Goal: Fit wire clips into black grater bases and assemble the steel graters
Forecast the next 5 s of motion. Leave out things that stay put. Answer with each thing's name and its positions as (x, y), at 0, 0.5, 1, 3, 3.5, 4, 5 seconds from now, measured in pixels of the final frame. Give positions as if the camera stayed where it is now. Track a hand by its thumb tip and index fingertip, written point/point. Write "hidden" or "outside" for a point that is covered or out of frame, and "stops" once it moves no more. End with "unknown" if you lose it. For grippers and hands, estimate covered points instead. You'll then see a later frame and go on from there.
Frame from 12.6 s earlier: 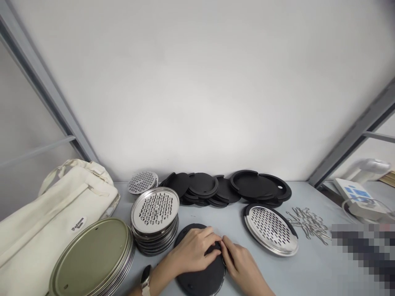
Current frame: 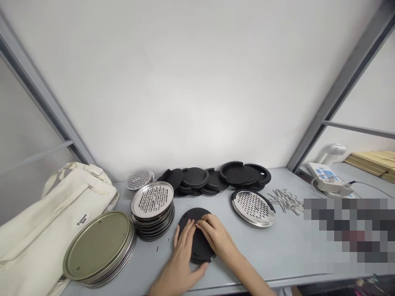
round steel grater with black base: (197, 235) (201, 235) (209, 244) hidden (252, 202) (254, 202) (257, 206)
small wire clip: (202, 230) (200, 238) (211, 242) hidden hidden hidden hidden
left hand: (199, 261)/(197, 226) (196, 258)/(192, 225) (203, 270)/(200, 233) (189, 250)/(192, 241) (190, 248)/(191, 240) (191, 249)/(191, 240) (190, 248)/(195, 251)
right hand: (202, 227)/(196, 225) (203, 260)/(198, 227) (212, 274)/(212, 230) unknown

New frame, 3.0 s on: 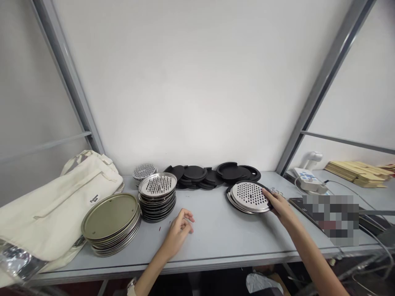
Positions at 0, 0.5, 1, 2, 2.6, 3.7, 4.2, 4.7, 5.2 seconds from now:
olive-green metal plate with blue rim: (110, 215) (110, 215) (110, 215) (110, 215) (111, 214) (118, 197) (205, 223) (207, 218) (207, 218)
left hand: (189, 226)/(192, 218) (190, 223)/(191, 217) (191, 224)/(191, 217) (190, 223)/(194, 226) (133, 218)/(124, 222) (117, 205)/(113, 205) (200, 235)/(202, 237) unknown

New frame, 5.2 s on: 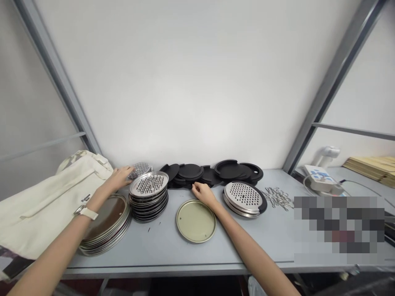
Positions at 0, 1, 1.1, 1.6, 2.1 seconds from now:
perforated steel disc: (140, 170) (190, 213) (198, 229) (196, 222) (196, 222)
left hand: (132, 179)/(135, 173) (176, 216)/(185, 211) (187, 236)/(194, 234) (187, 230)/(197, 227) (179, 212)/(181, 212)
right hand: (194, 186)/(195, 193) (194, 187)/(196, 194) (194, 188)/(196, 194) (194, 188)/(196, 194) (181, 202)/(184, 209)

